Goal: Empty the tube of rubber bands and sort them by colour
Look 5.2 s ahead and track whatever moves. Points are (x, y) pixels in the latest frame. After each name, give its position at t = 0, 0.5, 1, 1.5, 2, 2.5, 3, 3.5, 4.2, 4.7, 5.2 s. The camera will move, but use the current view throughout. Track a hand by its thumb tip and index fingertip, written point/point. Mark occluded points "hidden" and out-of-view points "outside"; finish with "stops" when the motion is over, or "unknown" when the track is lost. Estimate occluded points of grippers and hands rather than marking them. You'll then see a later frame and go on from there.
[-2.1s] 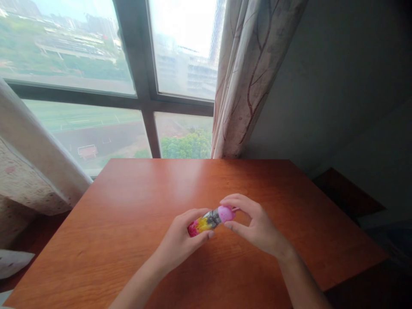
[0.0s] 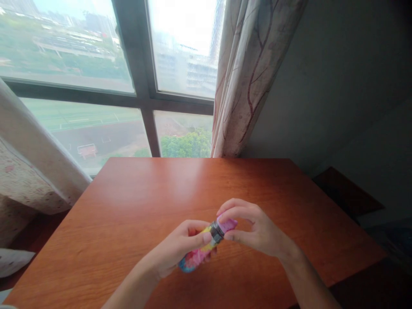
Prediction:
clear tube of coloured rubber bands: (199, 251) (209, 242) (202, 230) (205, 234) (205, 232) (197, 217) (232, 199) (239, 198) (242, 198) (236, 198) (237, 198)
purple cap with loop: (226, 224) (234, 238) (224, 221) (226, 222) (222, 221) (187, 189) (221, 183) (232, 182) (233, 183) (227, 183) (229, 182)
left hand: (214, 235)/(219, 245) (219, 253)/(225, 235) (218, 236)/(218, 230) (220, 241)/(220, 236) (215, 238)/(218, 222) (193, 202)/(197, 200) (201, 209)/(198, 204) (204, 216)/(201, 207) (205, 218)/(203, 209) stops
right hand: (224, 237)/(220, 227) (220, 208)/(218, 212) (229, 232)/(219, 216) (220, 217)/(216, 217) (216, 204)/(224, 227) (200, 231)/(204, 206) (233, 206)/(236, 195) (234, 208)/(244, 193) (236, 207)/(247, 192) (236, 206)/(242, 193) (235, 207)/(242, 193)

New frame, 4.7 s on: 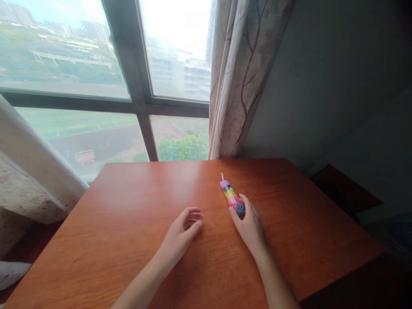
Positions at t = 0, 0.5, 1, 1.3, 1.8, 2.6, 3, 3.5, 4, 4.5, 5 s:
left hand: (204, 221)/(201, 214) (204, 222)/(202, 214) (204, 223)/(202, 215) (204, 222)/(202, 216) (204, 222)/(202, 215) (195, 219)/(196, 216) (194, 218)/(194, 221) (193, 217)/(193, 219) (193, 217)/(193, 219) (194, 218)/(195, 221) (193, 219)/(195, 222)
right hand: (234, 207)/(239, 195) (233, 208)/(240, 194) (236, 207)/(243, 193) (235, 207)/(240, 194) (230, 209)/(236, 194) (186, 206)/(185, 223) (187, 207)/(187, 224) (186, 206)/(186, 222) (186, 206)/(186, 223) (187, 208)/(188, 225) (186, 210)/(188, 226)

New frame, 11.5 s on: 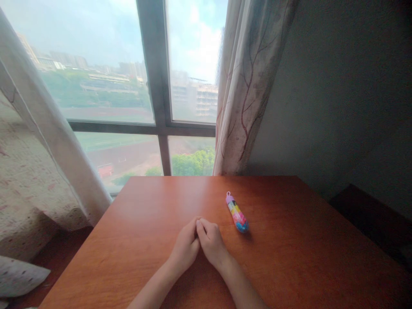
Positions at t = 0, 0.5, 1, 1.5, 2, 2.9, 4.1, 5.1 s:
clear tube of coloured rubber bands: (238, 216) (238, 216) (238, 216) (238, 216) (235, 212) (202, 217) (201, 228) (197, 227)
purple cap with loop: (229, 199) (229, 199) (229, 199) (229, 199) (229, 199) (202, 194) (219, 225) (219, 222)
left hand: (202, 235)/(204, 234) (202, 235)/(204, 234) (202, 235)/(205, 234) (204, 233)/(208, 232) (206, 235)/(211, 230) (209, 232)/(200, 206) (200, 223)/(198, 213) (198, 215)/(197, 223)
right hand: (198, 221)/(199, 237) (198, 222)/(199, 237) (198, 221)/(199, 238) (200, 222)/(200, 235) (234, 209)/(235, 200) (208, 217)/(206, 210) (217, 208)/(215, 224) (210, 215)/(212, 227)

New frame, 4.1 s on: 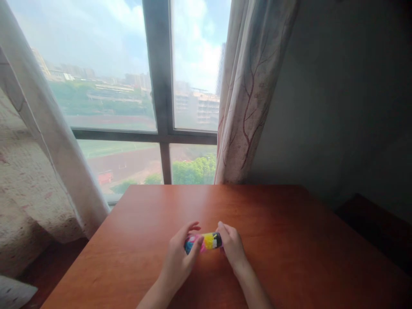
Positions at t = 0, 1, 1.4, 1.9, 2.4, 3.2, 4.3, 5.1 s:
clear tube of coloured rubber bands: (203, 243) (198, 241) (198, 231) (188, 227) (185, 226) (181, 228) (186, 224) (179, 221)
purple cap with loop: (223, 239) (222, 236) (218, 243) (210, 233) (208, 231) (206, 235) (210, 234) (207, 231)
left hand: (202, 237)/(199, 226) (200, 229)/(198, 237) (196, 231)/(192, 215) (193, 225)/(191, 226) (198, 228)/(195, 226) unknown
right hand: (219, 221)/(218, 238) (213, 228)/(215, 242) (216, 222)/(211, 239) (202, 233)/(204, 228) (201, 234)/(202, 228) (197, 237)/(200, 230) (208, 230)/(205, 228) (210, 232)/(207, 223)

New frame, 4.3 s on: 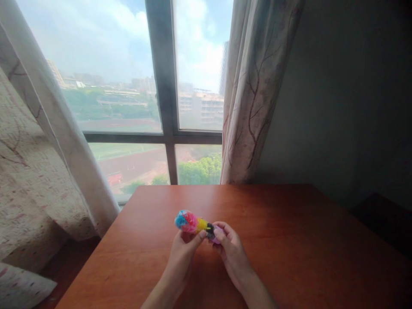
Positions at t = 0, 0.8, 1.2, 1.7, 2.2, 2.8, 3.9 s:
clear tube of coloured rubber bands: (194, 224) (187, 221) (186, 220) (138, 205) (146, 211) (152, 211) (149, 212)
purple cap with loop: (218, 234) (214, 232) (216, 233) (170, 223) (176, 214) (181, 224) (175, 208)
left hand: (205, 231)/(202, 223) (194, 225)/(193, 218) (192, 224)/(192, 219) (151, 207)/(147, 205) (156, 215)/(153, 211) (162, 219)/(158, 213) (160, 216)/(156, 213)
right hand: (216, 230)/(212, 229) (217, 233)/(214, 223) (222, 232)/(215, 224) (169, 231)/(167, 219) (172, 214)/(171, 212) (178, 227)/(175, 220) (180, 212)/(176, 204)

